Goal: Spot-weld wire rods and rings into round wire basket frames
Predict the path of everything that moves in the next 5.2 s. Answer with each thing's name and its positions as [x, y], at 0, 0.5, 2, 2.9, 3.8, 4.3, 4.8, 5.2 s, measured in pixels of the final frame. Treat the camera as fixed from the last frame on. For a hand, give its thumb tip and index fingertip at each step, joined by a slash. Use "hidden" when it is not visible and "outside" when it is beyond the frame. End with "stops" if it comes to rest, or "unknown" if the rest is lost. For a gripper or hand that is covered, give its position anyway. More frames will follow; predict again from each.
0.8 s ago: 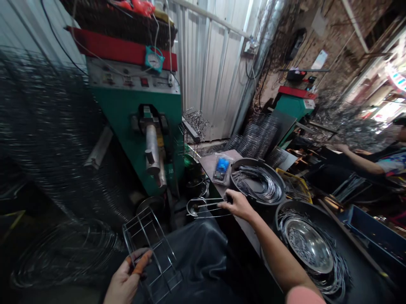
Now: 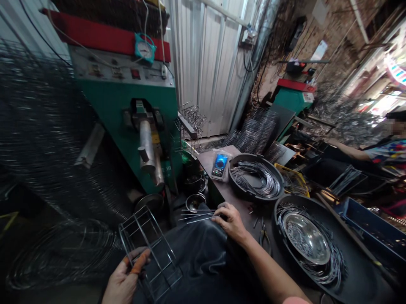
curved wire rods: [199, 216] [195, 216] [193, 216] [191, 214] [190, 214] [190, 216] stops

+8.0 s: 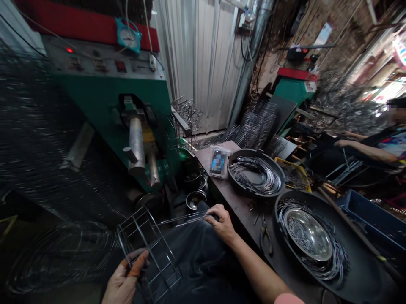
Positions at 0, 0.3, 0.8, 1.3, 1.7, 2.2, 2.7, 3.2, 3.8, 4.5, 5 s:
rectangular wire basket frame: [150, 253] [149, 253] [151, 253] [152, 253] [151, 253] [151, 253] [151, 253] [151, 254] [150, 254] [147, 248] [141, 220]
curved wire rods: [187, 219] [187, 220] [188, 219] [188, 214] [187, 217] [187, 218] [188, 219] [188, 219] [187, 218] [187, 211] [173, 190]
left hand: [146, 256]/[145, 254] [147, 257]/[147, 254] [148, 258]/[147, 255] [150, 257]/[148, 253] [149, 257]/[148, 253] [150, 257]/[149, 253] [150, 256]/[148, 253] [151, 256]/[148, 253] [148, 256]/[146, 254] [145, 245]/[143, 243] [138, 207]/[137, 208]
right hand: [204, 216]/[204, 218] [204, 217]/[205, 219] [205, 217]/[204, 218] [206, 212]/[205, 214] [204, 214]/[203, 215] [205, 216]/[205, 217] [206, 216]/[205, 219] [205, 217]/[205, 219] [205, 216]/[204, 218] [208, 203]/[207, 205] [184, 182]/[184, 185]

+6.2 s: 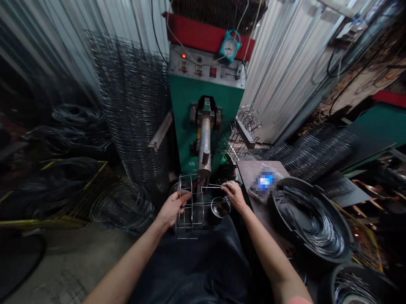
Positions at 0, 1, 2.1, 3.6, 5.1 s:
rectangular wire basket frame: [190, 207] [192, 205] [191, 202] [190, 198] [186, 211]
left hand: [193, 194]/[189, 195] [194, 193]/[191, 193] [193, 195]/[190, 194] [192, 184]/[188, 184] [186, 202]/[182, 200]
right hand: [222, 186]/[221, 189] [226, 194]/[223, 193] [213, 195]/[213, 194] [211, 184]/[212, 185] [208, 200]/[210, 196]

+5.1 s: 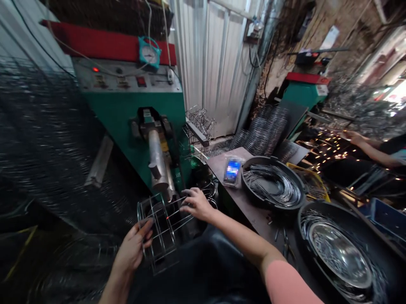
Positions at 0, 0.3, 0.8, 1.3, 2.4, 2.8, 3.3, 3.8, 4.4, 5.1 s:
rectangular wire basket frame: [159, 232] [154, 271] [170, 273] [163, 270] [161, 275] [162, 264] [161, 239] [167, 228] [167, 222] [164, 225]
curved wire rods: [185, 207] [186, 208] [205, 223] [204, 233] [204, 242] [194, 233] [181, 216] [185, 206] [187, 204] [192, 200]
left hand: [154, 223]/[152, 223] [140, 258]/[140, 258] outside/[156, 283] outside/[176, 293] [144, 290]/[144, 269] [150, 279]/[148, 260] [148, 238]/[147, 237] [156, 221]/[155, 225] [158, 213]/[156, 218] [137, 276]/[132, 276]
right hand: [180, 210]/[182, 205] [187, 302]/[180, 283] [190, 250]/[183, 264] [182, 222]/[178, 234] [232, 223]/[228, 220] [206, 237]/[202, 236] [181, 212]/[179, 213] [179, 201]/[179, 203] [180, 196]/[180, 198] [235, 170]/[242, 157]

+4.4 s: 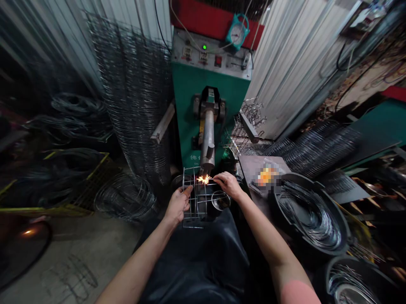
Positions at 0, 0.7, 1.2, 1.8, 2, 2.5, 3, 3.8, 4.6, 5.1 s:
left hand: [194, 186]/[189, 189] [161, 226]/[156, 223] unknown
right hand: [214, 180]/[212, 181] [269, 179]/[283, 170] [266, 180]/[278, 167] [268, 186]/[269, 180] [253, 192]/[253, 185] [220, 187]/[220, 182] [217, 190]/[219, 189] [214, 181]/[217, 183] stops

